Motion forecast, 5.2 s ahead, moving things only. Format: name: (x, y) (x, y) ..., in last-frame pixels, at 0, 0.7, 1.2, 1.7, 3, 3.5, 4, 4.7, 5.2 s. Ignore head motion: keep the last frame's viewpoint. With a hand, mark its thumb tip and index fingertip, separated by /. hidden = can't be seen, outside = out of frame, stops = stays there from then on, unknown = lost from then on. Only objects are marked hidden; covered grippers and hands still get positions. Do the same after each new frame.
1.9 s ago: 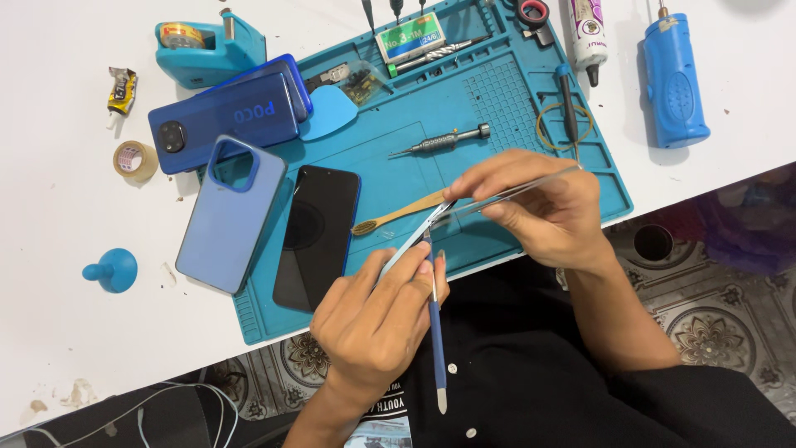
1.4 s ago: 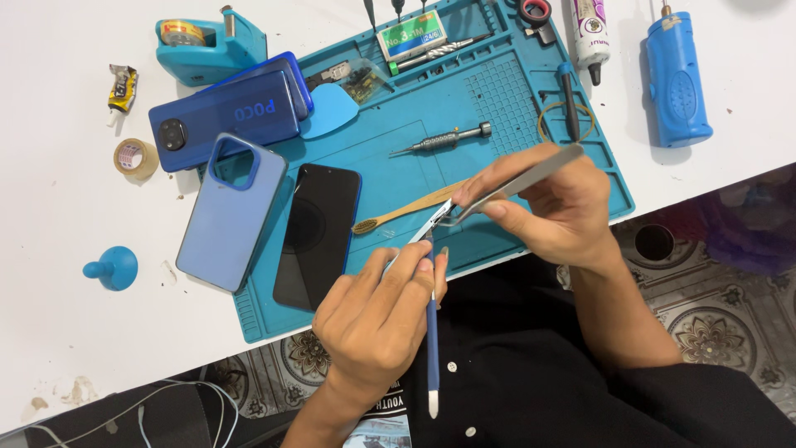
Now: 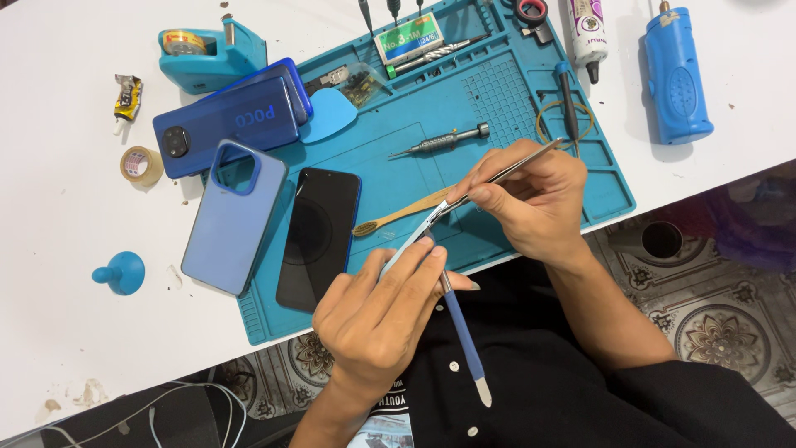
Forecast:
light blue smartphone: (405, 248) (406, 250) (406, 246) (413, 249) (412, 247) (410, 236) (415, 238) (417, 232) (414, 241)
blue-handled pry knife: (459, 321) (458, 324) (460, 322) (387, 365) (437, 331) (450, 318) (459, 312) (458, 311) (466, 315)
metal tweezers: (500, 177) (497, 170) (487, 154) (488, 175) (465, 181) (475, 203) (483, 221) (488, 233) hidden
left hand: (458, 274)/(432, 249) (456, 273)/(432, 252) (462, 275)/(434, 251) (452, 319)/(420, 300) (428, 245)/(410, 236) (435, 238)/(418, 213) (433, 234)/(418, 216) (438, 234)/(421, 211) (444, 241)/(427, 212)
right hand: (475, 188)/(479, 182) (470, 174)/(474, 174) (463, 158)/(464, 165) (467, 177)/(467, 167) (443, 169)/(446, 157) (448, 225)/(430, 205) (478, 210)/(444, 204) (469, 245)/(448, 214) (488, 223)/(466, 206)

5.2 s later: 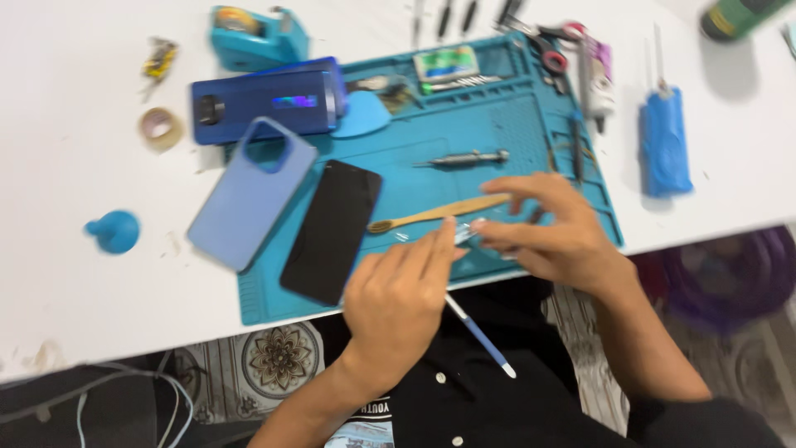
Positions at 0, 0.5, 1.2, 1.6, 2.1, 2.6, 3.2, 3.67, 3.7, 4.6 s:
light blue smartphone: (429, 246) (323, 203) (104, 76) (71, 77) (62, 75) (127, 104) (201, 191) (211, 187) (211, 188) (294, 157)
blue-handled pry knife: (469, 322) (275, 230) (45, 121) (23, 125) (7, 118) (100, 202) hidden hidden hidden (267, 206)
dark blue POCO phone with round camera: (260, 107) (260, 107) (260, 107) (229, 113) (219, 154) (219, 154) (283, 134) (271, 137) (277, 135) (278, 156)
pale blue phone case: (251, 194) (251, 194) (251, 194) (221, 230) (243, 239) stops
bright blue POCO phone with black camera panel: (296, 65) (296, 65) (296, 65) (291, 75) stops
translucent gray phone case: (331, 96) (331, 96) (331, 96) (315, 91) (318, 119) stops
left hand: (456, 251)/(446, 221) (256, 167)/(288, 157) (63, 29)/(87, 34) (31, 32)/(50, 36) (12, 27)/(31, 32) outside/(75, 79) (191, 189)/(187, 153) (208, 193)/(207, 151) (201, 198)/(205, 152) (281, 117)/(276, 116)
right hand: (493, 243)/(480, 223) (471, 185)/(457, 113) (319, 167)/(266, 148) (264, 215)/(232, 191) (303, 119)/(311, 109) (200, 220)/(227, 198) (244, 120)/(224, 121) (251, 177)/(222, 162) (258, 180)/(230, 163) (354, 81)/(342, 63)

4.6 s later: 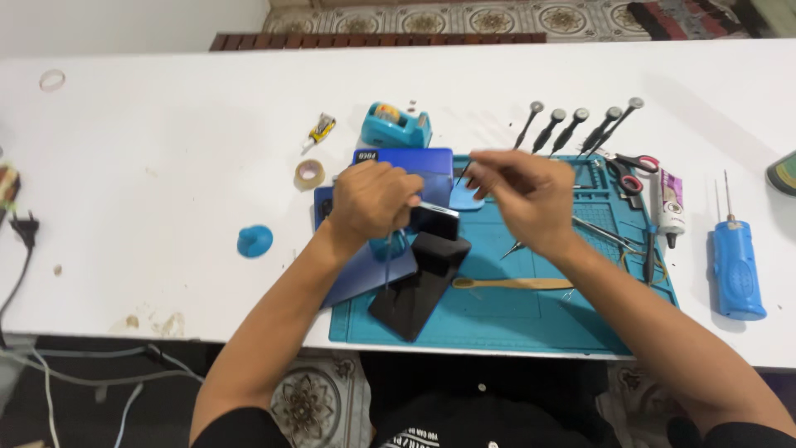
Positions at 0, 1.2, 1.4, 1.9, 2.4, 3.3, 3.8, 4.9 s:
light blue smartphone: (420, 217) (369, 173) (366, 177) (381, 189) (376, 195) (329, 159) (324, 153) (396, 220)
blue-handled pry knife: (389, 249) (336, 174) (328, 162) (344, 169) (327, 177) (269, 172) (271, 162) hidden
dark blue POCO phone with round camera: (342, 209) (342, 209) (342, 209) (342, 209) (342, 209) (377, 207) (372, 206) hidden
black-screen phone with blue edges: (419, 285) (419, 285) (419, 285) (421, 286) (423, 286) (423, 286) (423, 286) (441, 291)
translucent gray phone case: (433, 189) (433, 189) (433, 189) (433, 189) (433, 189) (373, 180) (364, 178) (428, 185)
left hand: (421, 186)/(416, 185) (335, 109)/(342, 128) (343, 111)/(347, 153) (367, 126)/(359, 160) (351, 124)/(343, 167) (267, 106)/(286, 140) (261, 99)/(277, 132) (405, 152)/(394, 168)
right hand: (476, 172)/(471, 158) (472, 212)/(467, 206) (471, 208)/(471, 199) (436, 287)/(436, 233) unknown

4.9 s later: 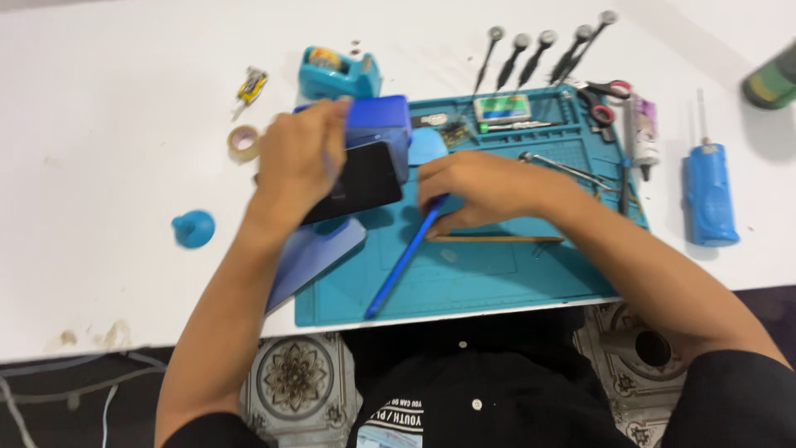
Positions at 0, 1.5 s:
left hand: (346, 102)/(338, 123) (426, 209)/(376, 200)
right hand: (435, 240)/(425, 215) (444, 203)/(437, 185)

